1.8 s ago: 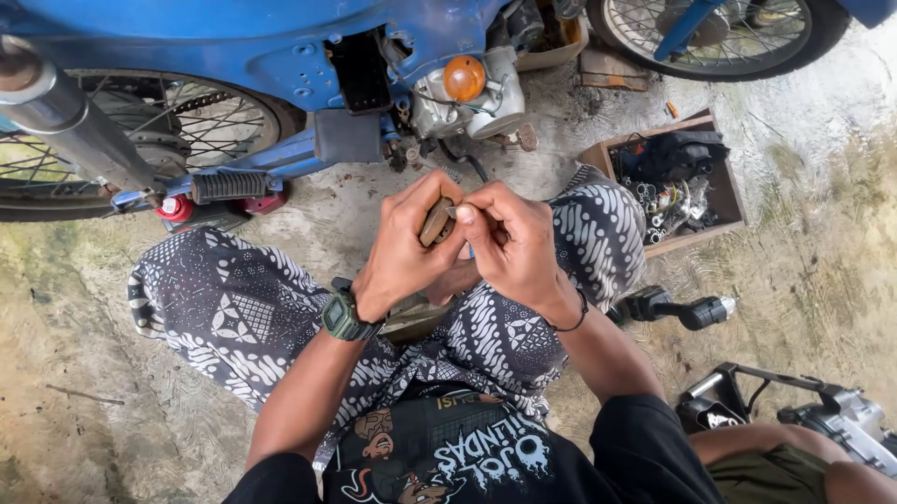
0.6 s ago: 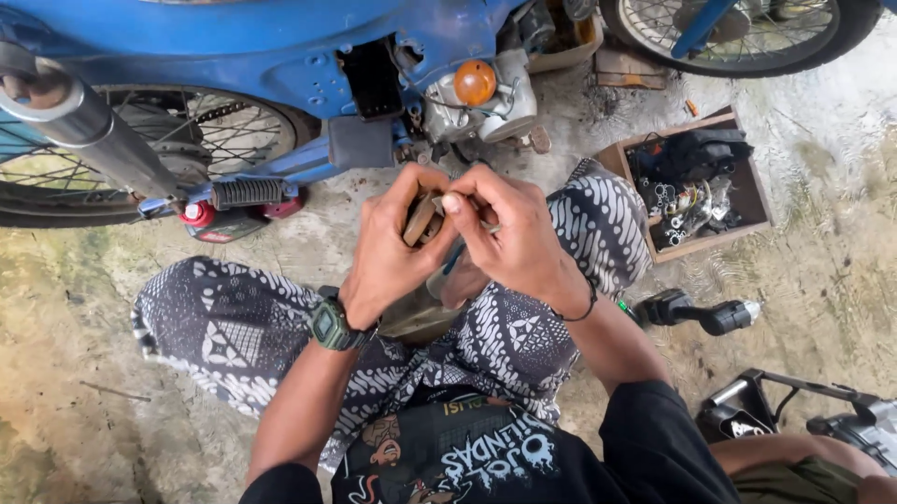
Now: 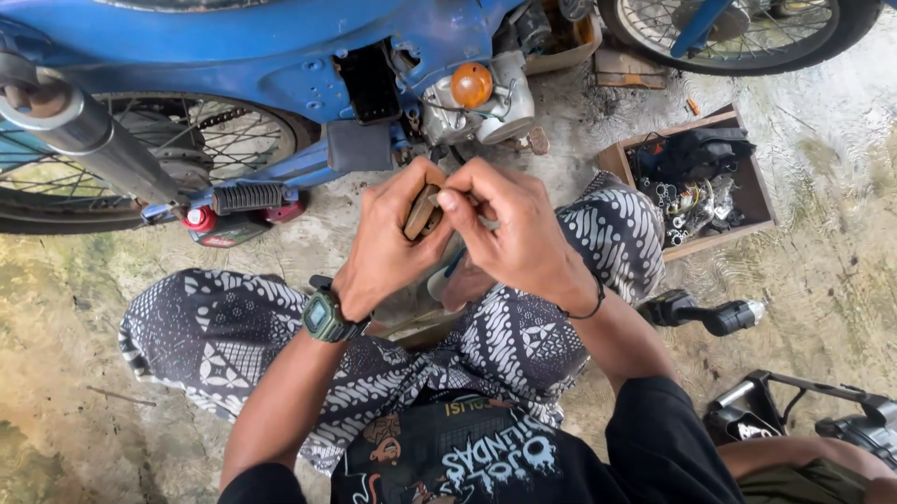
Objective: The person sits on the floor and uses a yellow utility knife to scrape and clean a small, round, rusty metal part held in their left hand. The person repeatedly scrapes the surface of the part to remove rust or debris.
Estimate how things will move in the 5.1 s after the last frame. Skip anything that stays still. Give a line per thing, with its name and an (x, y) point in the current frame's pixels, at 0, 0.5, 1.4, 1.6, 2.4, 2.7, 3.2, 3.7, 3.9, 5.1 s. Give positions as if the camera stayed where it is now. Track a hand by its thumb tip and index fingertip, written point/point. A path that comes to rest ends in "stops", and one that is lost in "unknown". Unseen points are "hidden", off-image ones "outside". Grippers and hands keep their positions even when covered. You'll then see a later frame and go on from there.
round rusty metal part: (423, 211) (401, 184) (410, 166) (408, 167) (398, 163) (395, 162) (395, 166) (391, 171) stops
small steel cutter blade: (435, 199) (412, 165) (424, 146) (420, 152) hidden hidden (404, 170) (403, 159) stops
left hand: (463, 201)/(450, 201) (440, 166)/(427, 176) (451, 156)/(435, 159) (445, 152)/(434, 155) (435, 147)/(428, 151) (431, 145)/(428, 149) (428, 151)/(423, 156) stops
right hand: (448, 192)/(442, 205) (425, 157)/(420, 171) (437, 137)/(432, 151) (432, 144)/(430, 160) (421, 149)/(419, 168) (418, 158)/(415, 173) (410, 159)/(410, 173) (414, 150)/(414, 161) stops

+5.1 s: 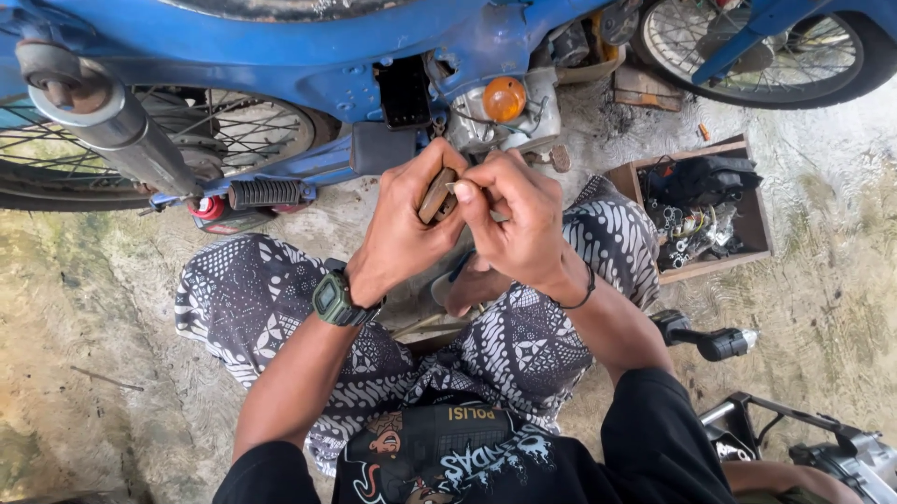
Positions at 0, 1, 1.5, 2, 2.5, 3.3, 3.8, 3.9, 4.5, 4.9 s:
round rusty metal part: (439, 196) (435, 198) (431, 182) (410, 170) (399, 162) (403, 174) (408, 183) (406, 182) (406, 183) (409, 193)
small steel cutter blade: (450, 186) (448, 189) (457, 153) (434, 153) (415, 142) (424, 150) (422, 166) stops
left hand: (478, 183)/(470, 184) (472, 183)/(466, 186) (462, 181)/(455, 160) (442, 161)/(434, 140) (428, 149)/(427, 131) (437, 164)/(427, 152) (436, 174)/(427, 165) (433, 162)/(430, 166) (440, 172)/(429, 167) (437, 185)/(432, 176)
right hand: (464, 180)/(458, 188) (457, 184)/(452, 192) (471, 143)/(462, 158) (447, 141)/(438, 153) (425, 132)/(416, 135) (430, 142)/(430, 155) (432, 154)/(436, 177) (422, 166)/(425, 191) (425, 158)/(426, 182) (431, 157)/(437, 183)

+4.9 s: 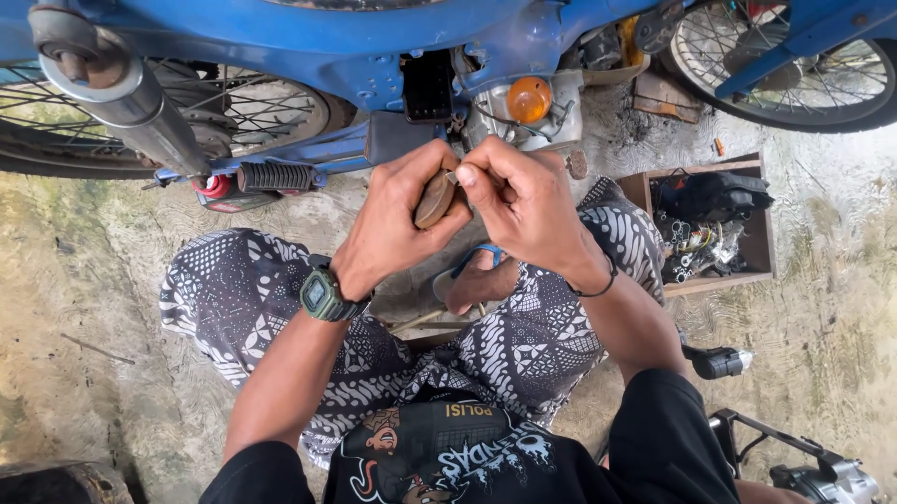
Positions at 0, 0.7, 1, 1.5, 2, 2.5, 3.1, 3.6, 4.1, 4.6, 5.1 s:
round rusty metal part: (435, 199) (434, 202) (436, 204) (432, 196) (433, 198) (432, 192) (432, 187) (429, 188) (428, 183) (424, 180) (425, 175)
small steel cutter blade: (451, 178) (452, 184) (452, 187) (449, 191) (446, 195) (443, 184) hidden hidden hidden (427, 181) (448, 155)
left hand: (464, 193)/(461, 183) (465, 192)/(461, 187) (468, 199)/(460, 192) (470, 188)/(462, 183) (468, 184)/(461, 185) (461, 176)/(453, 176) (463, 182)/(450, 171) (462, 184)/(448, 172) (445, 188)/(440, 169) stops
right hand: (464, 166)/(466, 192) (460, 167)/(461, 201) (463, 172)/(465, 204) (454, 183)/(451, 214) (454, 183)/(455, 207) (456, 177)/(453, 200) (451, 181)/(451, 202) (448, 184)/(447, 203) (430, 196)/(435, 211) (435, 181)/(441, 195) (422, 199)/(428, 211)

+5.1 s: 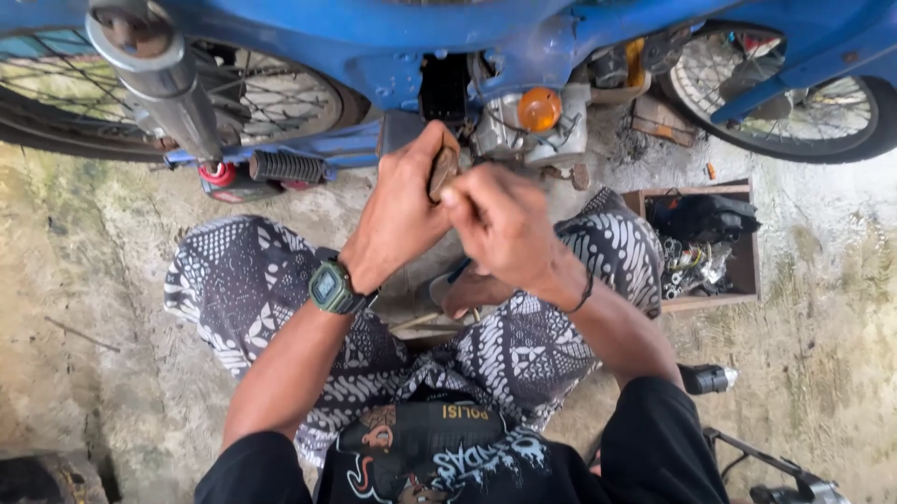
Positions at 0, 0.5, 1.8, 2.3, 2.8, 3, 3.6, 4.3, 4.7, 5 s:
round rusty metal part: (444, 172) (417, 148) (390, 148) (370, 135) (351, 147) (370, 155) (392, 129) (386, 128) (384, 128) (389, 134)
small steel cutter blade: (471, 154) (493, 130) (440, 124) (417, 102) (401, 115) (431, 132) (450, 119) (441, 126) stops
yellow utility knife: hidden hidden hidden hidden outside (540, 104) (518, 129) (506, 132) stops
left hand: (464, 187)/(456, 166) (425, 134)/(444, 155) (413, 124)/(425, 136) (391, 108)/(400, 121) (374, 117)/(383, 131) (408, 133)/(400, 152) (435, 116)/(422, 128) (425, 121)/(414, 129) (421, 120)/(409, 129) (424, 125)/(416, 132)
right hand: (441, 196)/(444, 208) (512, 123)/(499, 133) unknown

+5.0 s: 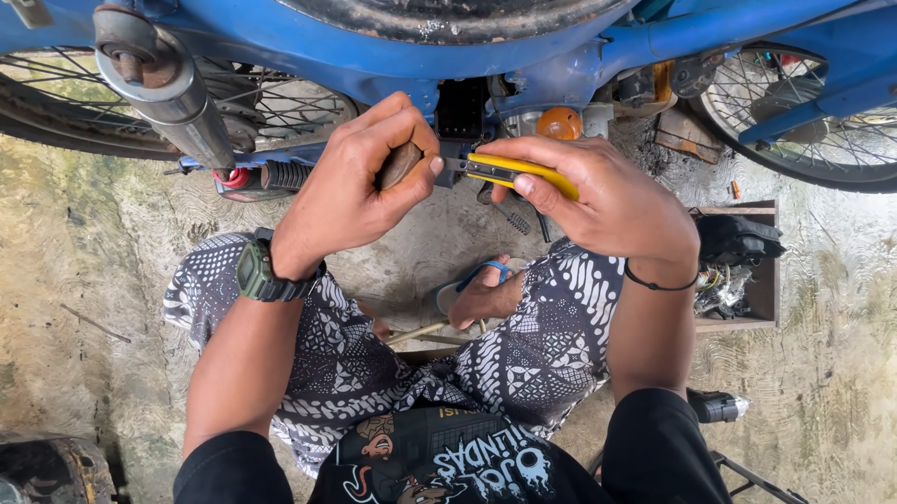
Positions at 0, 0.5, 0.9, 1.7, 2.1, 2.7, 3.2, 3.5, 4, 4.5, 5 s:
round rusty metal part: (399, 165) (405, 171) (404, 171) (403, 172) (401, 171) (395, 173) (403, 173) (425, 185) (424, 196) (435, 196) (436, 208)
small steel cutter blade: (455, 164) (454, 169) (453, 169) (451, 169) (451, 170) (449, 167) (442, 167) (447, 191) (445, 199) (462, 189) (453, 206)
yellow utility knife: (521, 174) (513, 179) (511, 179) (511, 180) (508, 178) (500, 173) (494, 187) (487, 200) (485, 211) (485, 187) (497, 210)
left hand: (437, 158)/(428, 164) (446, 166)/(432, 171) (445, 166)/(430, 171) (443, 165)/(427, 172) (440, 164)/(422, 171) (434, 164)/(418, 173) (387, 163)/(428, 146) (430, 179)/(453, 152) (411, 149)/(440, 170) (460, 214)/(460, 168) (471, 204)/(464, 191)
right hand: (511, 184)/(476, 151) (503, 186)/(470, 156) (502, 189)/(468, 158) (505, 191)/(465, 157) (496, 186)/(469, 159) (474, 184)/(478, 171) (469, 195)/(475, 166) (466, 214)/(461, 179) (460, 215)/(464, 178) (487, 182)/(466, 177) (460, 204)/(476, 196)

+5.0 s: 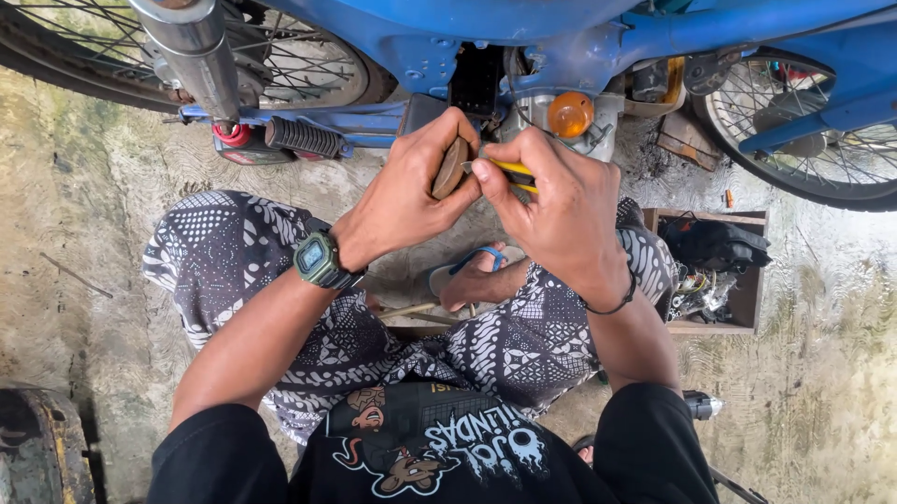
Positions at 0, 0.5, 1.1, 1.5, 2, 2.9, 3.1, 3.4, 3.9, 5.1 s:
round rusty metal part: (450, 168) (445, 164) (445, 163) (445, 159) (445, 163) (441, 162) (441, 158) (439, 143) (441, 134) (465, 126)
small steel cutter blade: (468, 165) (456, 168) (457, 165) hidden hidden hidden (461, 161) (466, 160) (491, 140) (494, 145)
yellow utility knife: (513, 174) (505, 181) (508, 179) (501, 186) (505, 186) (504, 178) (511, 164) (502, 161) (532, 153) (521, 154)
left hand: (485, 167)/(479, 152) (469, 164)/(468, 152) (466, 161)/(468, 153) (464, 164)/(468, 153) (465, 165)/(470, 159) (461, 158)/(466, 149) (475, 157)/(465, 148) (465, 156)/(464, 126) (493, 155)/(445, 108) (478, 141)/(497, 86)
right hand: (477, 163)/(492, 158) (466, 169)/(492, 171) (466, 167)/(491, 172) (460, 167)/(484, 178) (465, 165)/(490, 175) (471, 162)/(490, 168) (476, 162)/(495, 154) (478, 162)/(473, 144) (510, 153)/(501, 130) (500, 163)/(496, 121)

